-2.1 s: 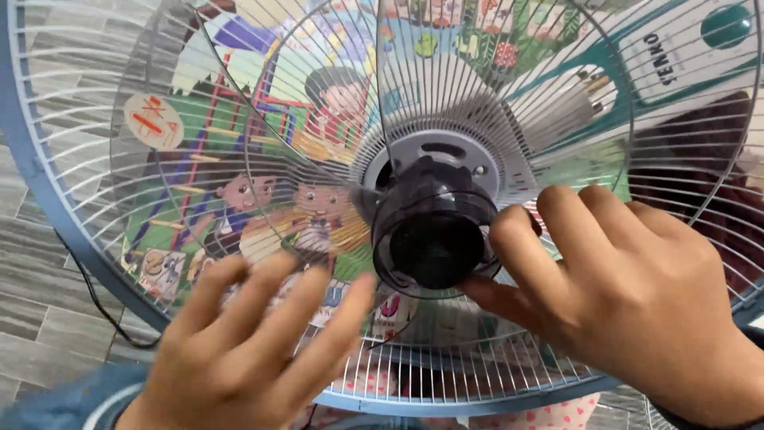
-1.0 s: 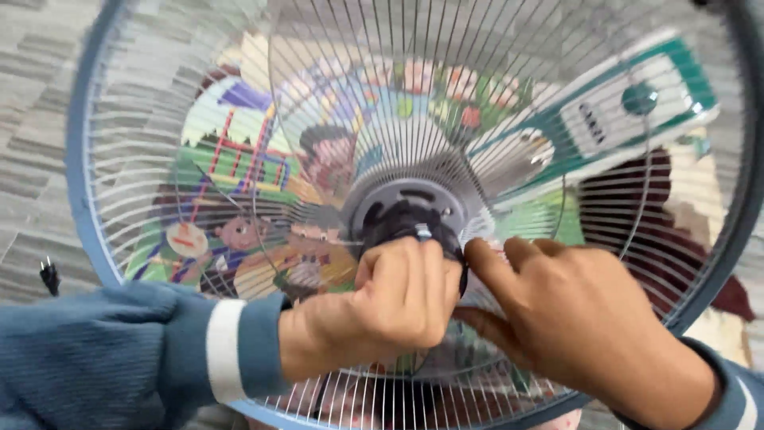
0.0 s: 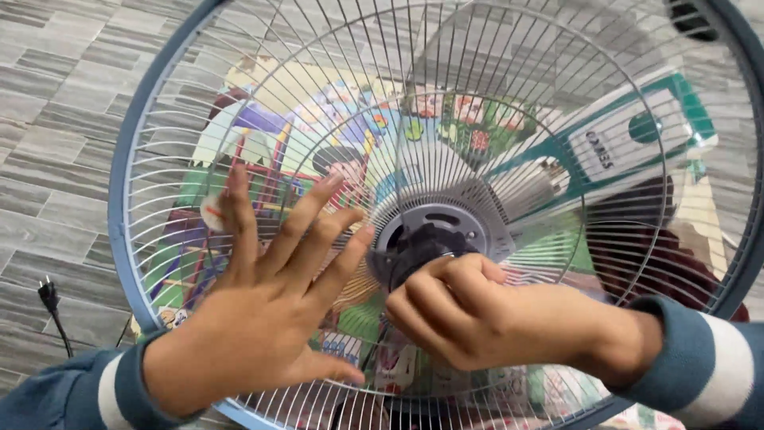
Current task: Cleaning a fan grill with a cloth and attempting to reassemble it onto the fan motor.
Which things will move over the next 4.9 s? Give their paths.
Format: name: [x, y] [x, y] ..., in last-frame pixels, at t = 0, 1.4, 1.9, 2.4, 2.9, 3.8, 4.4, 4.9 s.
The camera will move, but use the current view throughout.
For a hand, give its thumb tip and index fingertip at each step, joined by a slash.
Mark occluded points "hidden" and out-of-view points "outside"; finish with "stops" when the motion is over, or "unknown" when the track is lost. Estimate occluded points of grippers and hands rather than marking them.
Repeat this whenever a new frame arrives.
electric fan with blue rim and teal base: [436, 221] [434, 215] [440, 210] [425, 200] [388, 186] [375, 171] [308, 134] [220, 114]
black fan blade knob: [430, 272] [432, 282] [434, 275] [420, 260] [374, 237] [375, 219] [282, 163] [160, 130]
left hand: [372, 394]/[361, 231] [388, 387]/[385, 241] [340, 367]/[403, 228] [391, 336]/[411, 273] [436, 244]/[331, 240] [407, 225]/[356, 218] [296, 226]/[265, 135] [190, 189]/[149, 111]
right hand: [431, 272]/[454, 287] [410, 291]/[476, 287] [425, 270]/[445, 262] [436, 334]/[487, 260] [473, 338]/[487, 285] [469, 310]/[509, 291] [441, 248]/[455, 164] [507, 256]/[508, 207]

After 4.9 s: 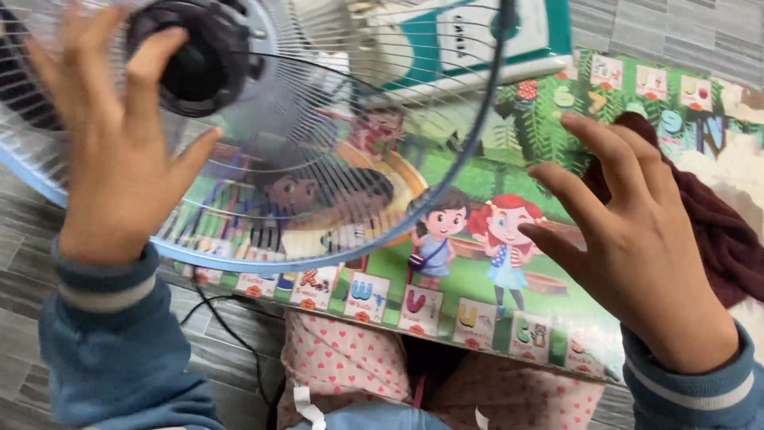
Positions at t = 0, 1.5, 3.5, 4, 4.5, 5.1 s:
electric fan with blue rim and teal base: [245, 48] hidden hidden outside stops
white wire fan grill: hidden outside [505, 226] [510, 230] [521, 236] [537, 221]
maroon cloth: [710, 227] outside hidden [554, 330] [515, 321] [522, 307]
left hand: [209, 130]/[172, 34] [387, 250]/[386, 215] [375, 294]/[378, 245] [416, 362]/[419, 329] [432, 372]/[417, 357] [421, 378]/[414, 366]
right hand: [534, 224]/[544, 171] outside unknown

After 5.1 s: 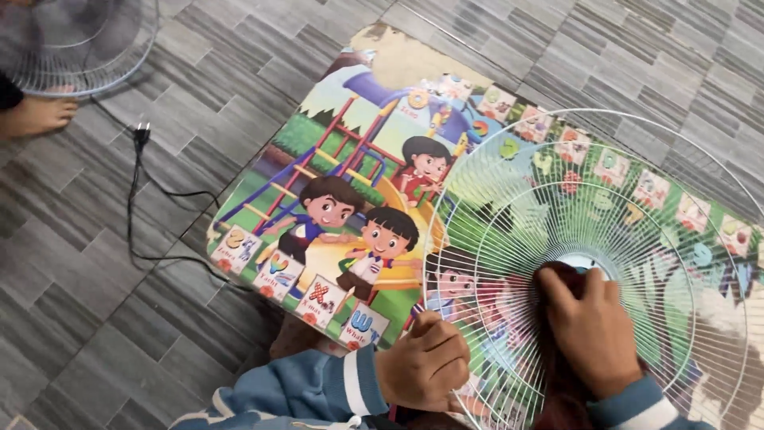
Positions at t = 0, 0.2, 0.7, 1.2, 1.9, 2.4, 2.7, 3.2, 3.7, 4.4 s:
white wire fan grill: [575, 281] [585, 291] [599, 288] [572, 284] [556, 278] [547, 280] [544, 280] [533, 274] [526, 281] [530, 271]
maroon cloth: [567, 352] [562, 358] [555, 381] [575, 374] [547, 356] [525, 390] [543, 379] [556, 342] [510, 341] [573, 352]
left hand: [464, 387]/[460, 374] [470, 382]/[464, 368] [476, 391]/[461, 367] [475, 387]/[460, 366] [455, 374]/[454, 368] [460, 387]/[452, 382] [478, 389]/[455, 382] [488, 403]/[454, 379] [474, 376]/[450, 379] [483, 393]/[454, 369]
right hand: [544, 307]/[540, 274] [516, 321]/[523, 286] [482, 368]/[470, 331] [508, 339]/[513, 292] [506, 289]/[520, 240] [495, 398]/[470, 337] [496, 364]/[510, 322] [546, 316]/[536, 283] [482, 373]/[479, 305] [543, 316]/[547, 271]

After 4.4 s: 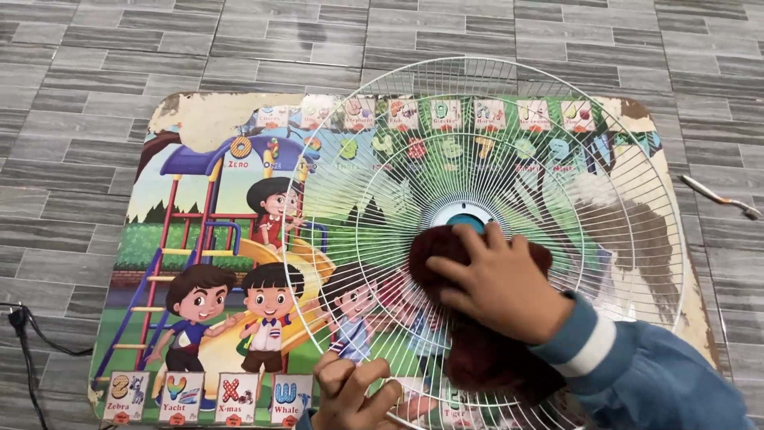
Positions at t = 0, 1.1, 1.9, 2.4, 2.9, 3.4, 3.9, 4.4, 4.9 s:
white wire fan grill: [464, 232] [444, 229] [418, 254] [422, 255] [418, 257] [428, 244] [433, 239] [436, 233] [437, 229]
maroon cloth: [483, 317] [456, 336] [484, 295] [469, 261] [478, 301] [464, 313] [451, 286] [428, 375] [458, 313]
left hand: [416, 406]/[392, 392] [416, 405]/[383, 396] [396, 402]/[387, 386] [400, 402]/[390, 387] [402, 408]/[387, 386] [398, 407]/[381, 390] [403, 404]/[385, 390] [394, 412]/[380, 398] [389, 408]/[380, 399]
right hand: [448, 297]/[432, 254] [467, 354]/[419, 316] [494, 306]/[468, 289] [496, 311]/[455, 274] [487, 305]/[476, 278] [484, 356]/[441, 335] [441, 323]/[435, 268] [451, 419]/[445, 403] [479, 339]/[432, 301]

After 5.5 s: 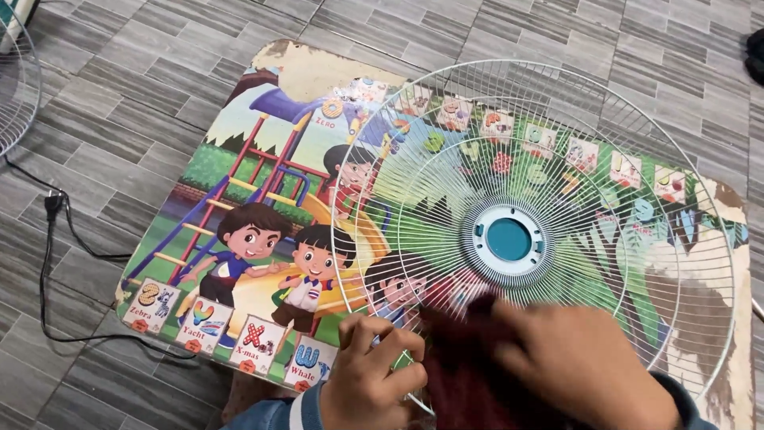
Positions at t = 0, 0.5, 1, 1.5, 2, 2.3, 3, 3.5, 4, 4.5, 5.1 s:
maroon cloth: [477, 364] [473, 348] [481, 321] [473, 341] [502, 330] [502, 338] [497, 308] [486, 348] [479, 290] [458, 372] [506, 304]
left hand: [408, 389]/[412, 384] [435, 388]/[408, 384] [436, 395]/[410, 386] [440, 391]/[409, 386] [426, 386]/[407, 389] [440, 389]/[409, 390] [426, 390]/[411, 387] [427, 386]/[408, 382] [426, 394]/[409, 388] [421, 375]/[414, 373] [437, 386]/[419, 377]
right hand: [507, 350]/[508, 320] [476, 355]/[466, 339] [493, 301]/[506, 247] [475, 381]/[447, 352] [508, 308]/[498, 285] [505, 347]/[465, 294] [519, 317]/[475, 258] [494, 411]/[467, 387] [502, 333]/[456, 286] outside/[438, 405] [513, 336]/[504, 268]

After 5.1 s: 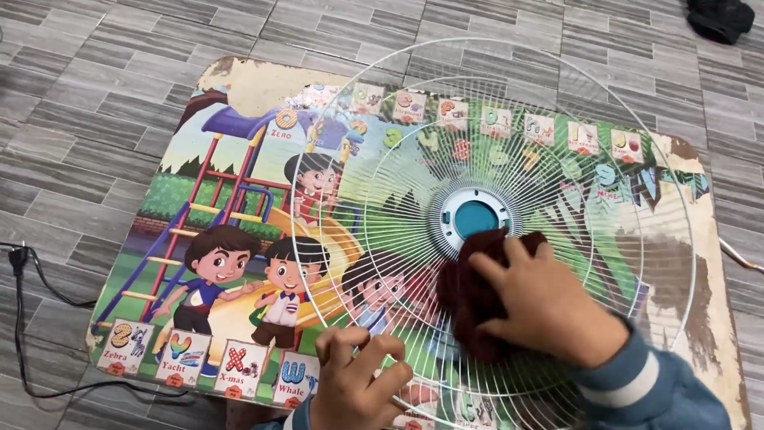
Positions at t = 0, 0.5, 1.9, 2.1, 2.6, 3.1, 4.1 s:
white wire fan grill: [475, 220] [501, 227] [485, 224] [490, 222] [487, 224] [481, 227] [465, 226]
maroon cloth: [483, 293] [493, 401] [488, 325] [509, 231] [459, 347] [502, 242] [615, 308]
left hand: [422, 385]/[402, 379] [414, 359]/[411, 361] [440, 377]/[407, 379] [427, 377]/[412, 376] [427, 379]/[417, 379] [402, 371]/[407, 377] [384, 360]/[378, 369]
right hand: [494, 323]/[477, 258] outside/[519, 415] [507, 329]/[473, 311] [498, 255]/[496, 216] [467, 402]/[449, 348] [501, 281]/[492, 228] [638, 369]/[622, 274]

